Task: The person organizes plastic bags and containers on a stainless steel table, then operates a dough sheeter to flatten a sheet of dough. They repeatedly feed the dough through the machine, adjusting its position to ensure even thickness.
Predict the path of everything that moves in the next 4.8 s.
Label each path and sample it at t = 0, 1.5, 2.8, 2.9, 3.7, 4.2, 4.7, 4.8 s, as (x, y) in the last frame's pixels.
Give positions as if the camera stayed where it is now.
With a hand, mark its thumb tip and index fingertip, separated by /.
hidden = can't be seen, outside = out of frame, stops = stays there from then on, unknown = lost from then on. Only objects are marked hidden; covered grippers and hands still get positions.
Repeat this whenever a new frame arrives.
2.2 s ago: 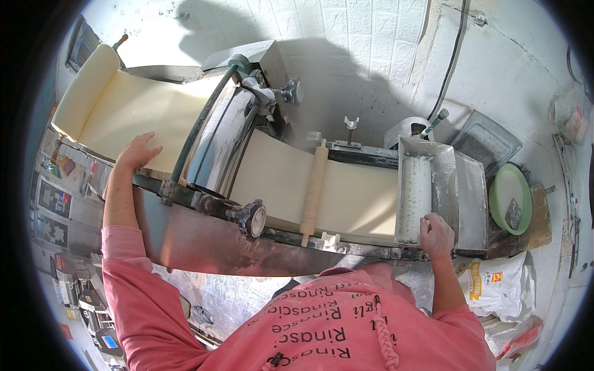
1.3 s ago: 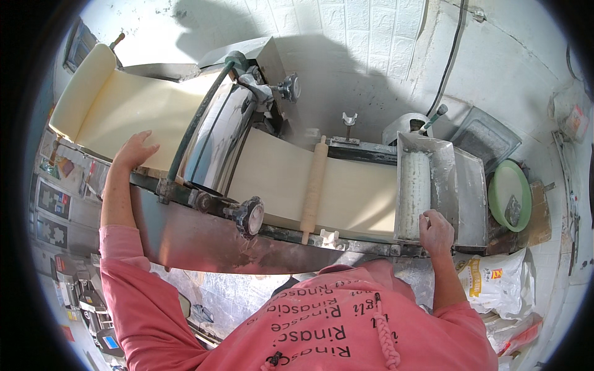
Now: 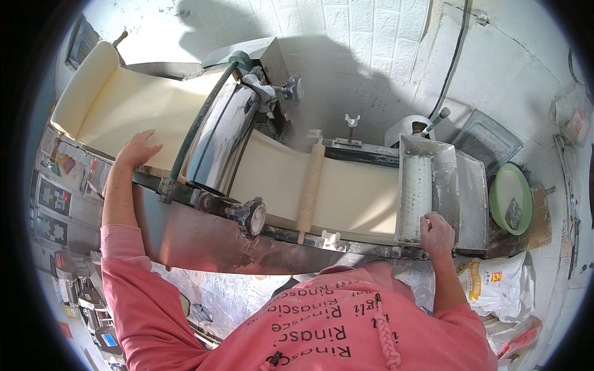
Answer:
long pale dough sheet: (147, 109) (159, 124) (157, 121) (157, 121) (150, 117) (151, 110) stops
right hand: (424, 219)/(427, 219) (286, 147)/(288, 147) (289, 149)/(294, 150) (292, 147)/(295, 150) (308, 139)/(310, 136) (408, 205)/(408, 203) (413, 222)/(415, 221) (413, 221)/(415, 222)

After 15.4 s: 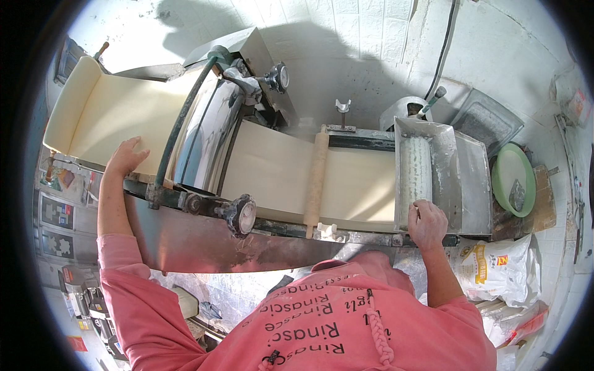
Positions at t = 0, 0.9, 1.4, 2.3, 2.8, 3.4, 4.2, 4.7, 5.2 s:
long pale dough sheet: (134, 111) (136, 112) (150, 110) (263, 172) (263, 173) (263, 171) (263, 172) (267, 172) (268, 172)
left hand: (146, 153)/(138, 137) (144, 153)/(137, 137) (205, 223)/(200, 214) (275, 204)/(276, 206) (270, 207)/(271, 207) (269, 204)/(267, 204) (263, 205)/(265, 208) (260, 203)/(261, 205) (279, 206)/(280, 210)
right hand: (414, 208)/(416, 206) (413, 209)/(416, 207) (395, 168)/(396, 169) (282, 145)/(285, 146) (285, 148)/(287, 150) (287, 146)/(292, 147) (287, 139)/(288, 139) (332, 129)/(330, 126) (429, 203)/(428, 197)

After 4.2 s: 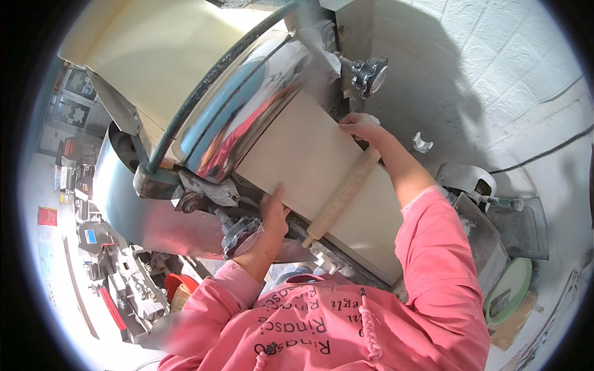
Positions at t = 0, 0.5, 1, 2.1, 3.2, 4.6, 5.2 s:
long pale dough sheet: (297, 153) (302, 154) (302, 154) (186, 22) stops
left hand: (280, 186)/(281, 186) (278, 181)/(279, 181) (296, 190)/(295, 193) (174, 54)/(175, 33) (178, 67)/(178, 44) (175, 69)/(173, 44) (173, 70)/(172, 47)
right hand: (341, 129)/(343, 128) (396, 162)/(395, 154) (430, 294)/(433, 288) (417, 285)/(419, 283) (416, 283)/(417, 280) stops

